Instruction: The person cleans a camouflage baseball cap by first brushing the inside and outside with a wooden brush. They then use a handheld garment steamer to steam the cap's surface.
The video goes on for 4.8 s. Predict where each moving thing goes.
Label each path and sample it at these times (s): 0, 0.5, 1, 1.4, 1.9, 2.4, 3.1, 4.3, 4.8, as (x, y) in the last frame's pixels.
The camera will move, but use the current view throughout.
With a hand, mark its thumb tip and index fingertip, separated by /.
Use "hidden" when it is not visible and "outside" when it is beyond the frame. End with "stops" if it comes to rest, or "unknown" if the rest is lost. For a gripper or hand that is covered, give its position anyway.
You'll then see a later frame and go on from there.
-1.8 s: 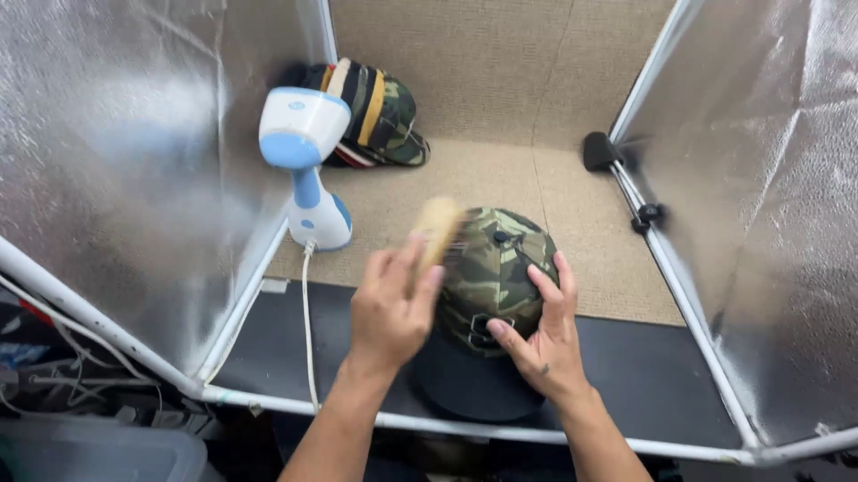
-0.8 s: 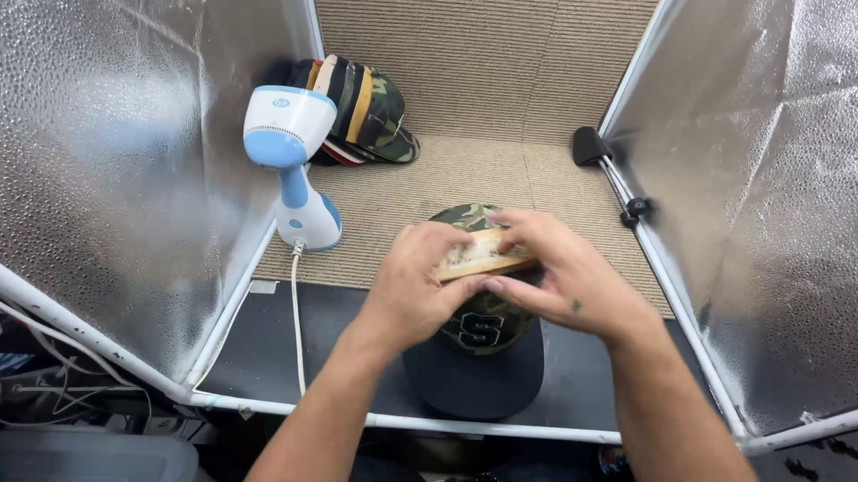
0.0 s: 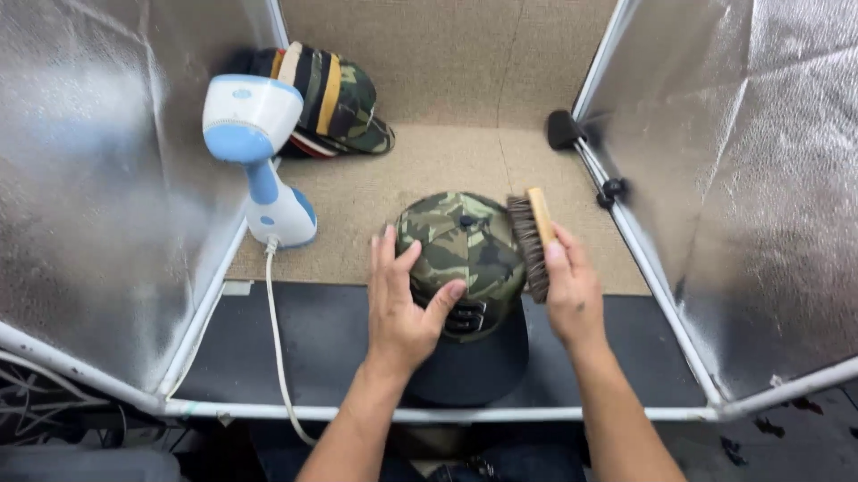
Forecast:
camouflage baseball cap with black brim: (464, 288) (461, 291) (461, 294) (464, 292) (460, 272) (460, 225) stops
wooden brush: (534, 242) (553, 294) (586, 342) (587, 320) (584, 293) stops
white and blue handheld garment steamer: (263, 171) (263, 171) (263, 171) (263, 171) (263, 171) (263, 171) (300, 158) (417, 85) (426, 86)
left hand: (464, 288)/(418, 246) (436, 241)/(434, 213) (430, 246)/(433, 220) (427, 248)/(418, 214) (404, 261)/(379, 236) (389, 210)/(352, 201) (310, 155)/(288, 143) (459, 112)/(451, 99) (463, 116)/(459, 102)
right hand: (552, 243)/(548, 222) (566, 318)/(579, 291) (600, 351)/(602, 335) (612, 319)/(611, 328) (528, 229)/(520, 210) (514, 180)/(507, 173) (478, 206)/(496, 170) (467, 228)/(493, 177) (468, 228)/(493, 179)

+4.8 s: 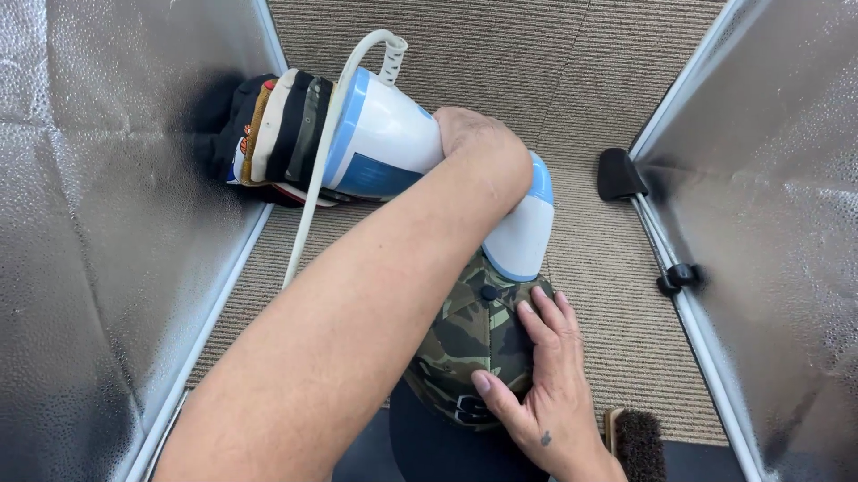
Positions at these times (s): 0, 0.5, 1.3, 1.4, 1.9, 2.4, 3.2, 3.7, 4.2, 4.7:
white and blue handheld garment steamer: (436, 161) (355, 172) (344, 174) (325, 187) (447, 161) (299, 220) (350, 199) (308, 266) (297, 249) (307, 310)
left hand: (484, 206)/(481, 177) (394, 207)/(397, 196) (379, 210)/(389, 202) (358, 218)/(360, 213) (492, 202)/(494, 172) (333, 245)/(334, 229) (380, 214)/(381, 195) (377, 261)/(356, 239) (350, 244)/(338, 230) (335, 294)/(314, 285)
right hand: (482, 378)/(522, 302) (481, 381)/(521, 303) (479, 379)/(520, 302) (478, 380)/(518, 303) (482, 371)/(519, 304) (481, 371)/(520, 302) (485, 367)/(523, 300) (481, 296)/(515, 291) (491, 294)/(497, 259) (503, 293)/(499, 261)

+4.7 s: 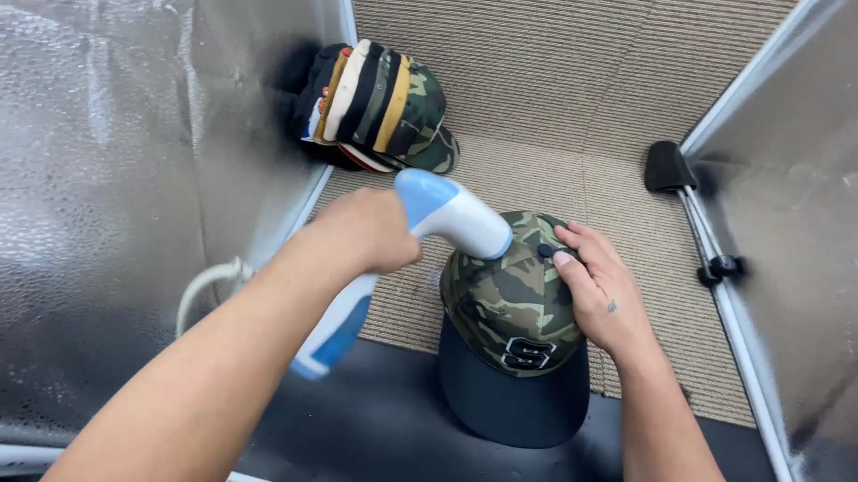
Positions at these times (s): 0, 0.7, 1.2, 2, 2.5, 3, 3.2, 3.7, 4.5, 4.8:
white and blue handheld garment steamer: (382, 254) (366, 312) (381, 272) (376, 244) (450, 177) (523, 149) (462, 139) (430, 168) (330, 330) (400, 291)
left hand: (409, 241)/(386, 235) (400, 307)/(392, 300) (413, 274)/(407, 264) (407, 246)/(385, 228) (484, 176)/(476, 169) (577, 164)/(568, 138) (517, 156)/(510, 138) (467, 168)/(465, 165) (364, 328)/(365, 327) (412, 271)/(422, 249)
right hand: (560, 257)/(557, 231) (561, 257)/(555, 231) (560, 257)/(553, 231) (556, 258)/(550, 230) (547, 265)/(609, 213) (535, 262)/(638, 210) (538, 265)/(638, 212) (539, 268)/(630, 211) (559, 270)/(614, 235) (588, 297)/(622, 267)

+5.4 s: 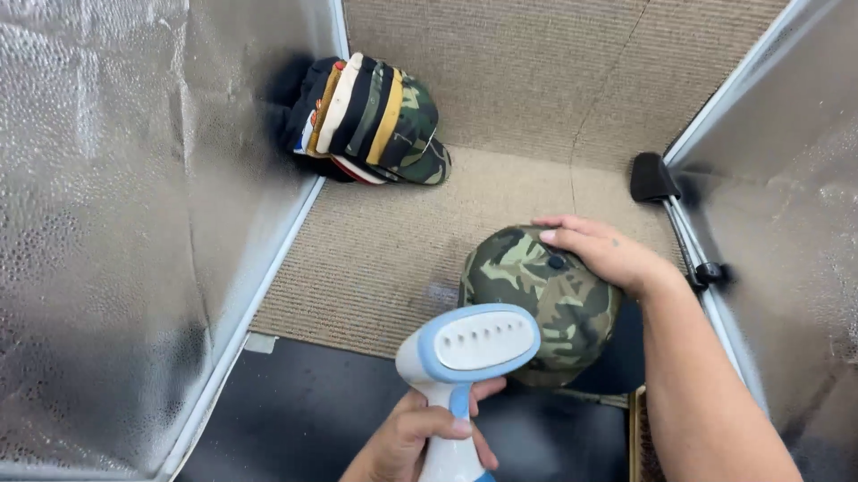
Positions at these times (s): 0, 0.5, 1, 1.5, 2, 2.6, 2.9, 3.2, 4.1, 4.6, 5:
camouflage baseball cap with black brim: (547, 303) (537, 312) (540, 315) (537, 312) (536, 311) (537, 311) (538, 312) (537, 310) (539, 315) stops
white and blue handheld garment steamer: (453, 408) (403, 422) (447, 421) (458, 443) (469, 455) (478, 464) (454, 430) (465, 448) (387, 356) (402, 256) (404, 229)
left hand: (468, 416)/(478, 413) (420, 418)/(408, 403) (454, 387)/(448, 389) (471, 417)/(467, 425) (490, 436)/(471, 436) (509, 453)/(485, 452) (468, 401)/(462, 411) (490, 436)/(472, 431) (407, 355)/(382, 308) (455, 254)/(438, 217) (456, 229)/(441, 200)
right hand: (545, 234)/(527, 227) (521, 239)/(513, 224) (523, 239)/(516, 226) (523, 241)/(514, 224) (522, 239)/(516, 223) (523, 239)/(514, 224) (524, 239)/(516, 225) (523, 239)/(515, 224) (538, 220)/(517, 223) (536, 226)/(520, 228) (539, 227)/(519, 229)

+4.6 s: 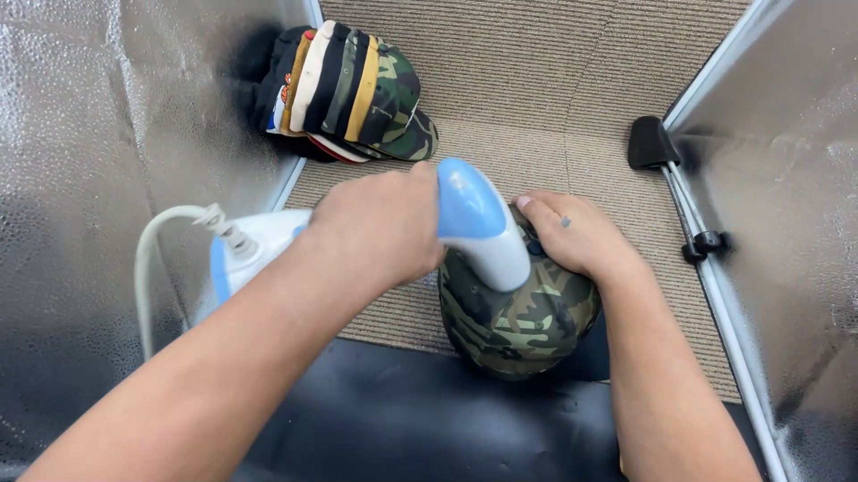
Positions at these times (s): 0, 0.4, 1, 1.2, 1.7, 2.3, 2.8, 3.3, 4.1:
camouflage baseball cap with black brim: (523, 300) (521, 298) (520, 293) (522, 292) (524, 292) (538, 303) (539, 302) (550, 309) (539, 304)
white and blue handheld garment steamer: (375, 238) (377, 210) (341, 285) (350, 262) (410, 311) (368, 384) (360, 366) (373, 327) (349, 362)
left hand: (431, 234)/(413, 195) (432, 207)/(417, 177) (396, 276)/(354, 237) (411, 251)/(363, 222) (426, 270)/(433, 276) (401, 369)/(397, 347) (395, 353)/(368, 311) (428, 330)/(398, 286) (385, 358)/(351, 323)
right hand: (520, 200)/(505, 203) (523, 201)/(504, 204) (523, 202)/(504, 202) (523, 200)/(511, 202) (577, 242)/(582, 231) (534, 223)/(523, 219) (519, 217)/(516, 210) (517, 224)/(512, 216) (526, 226)/(513, 216)

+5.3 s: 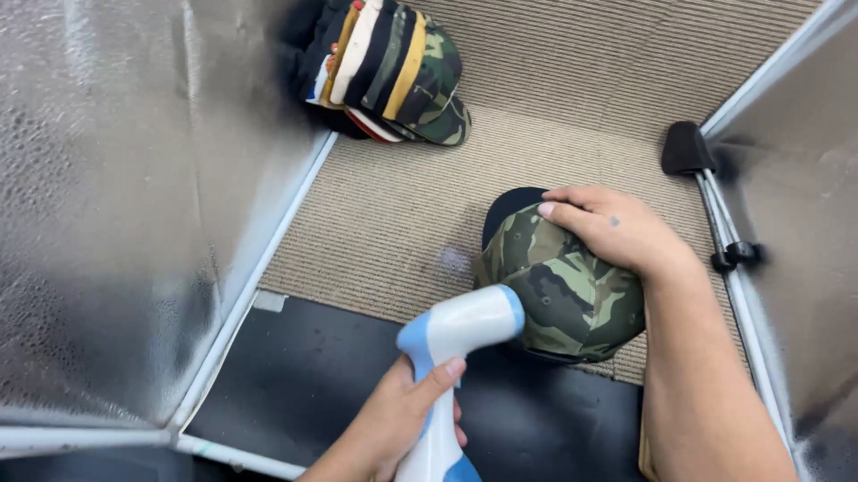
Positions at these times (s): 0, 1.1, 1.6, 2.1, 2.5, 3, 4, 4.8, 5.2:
white and blue handheld garment steamer: (437, 388) (390, 323) (396, 316) (395, 309) (405, 328) (457, 400) (467, 408) (399, 296) (401, 227)
left hand: (458, 362)/(453, 364) (448, 277)/(429, 288) (445, 283)/(431, 287) (443, 278)/(429, 283) (447, 286)/(431, 292) (479, 381)/(464, 388) (484, 383)/(480, 400) (455, 291)/(409, 242) (474, 241)/(457, 195)
right hand: (543, 209)/(541, 203) (540, 206)/(536, 200) (545, 203)/(539, 200) (549, 202)/(537, 200) (549, 202)/(538, 201) (551, 201)/(538, 199) (548, 203)/(537, 200) (567, 191)/(545, 191) (565, 195)/(541, 195)

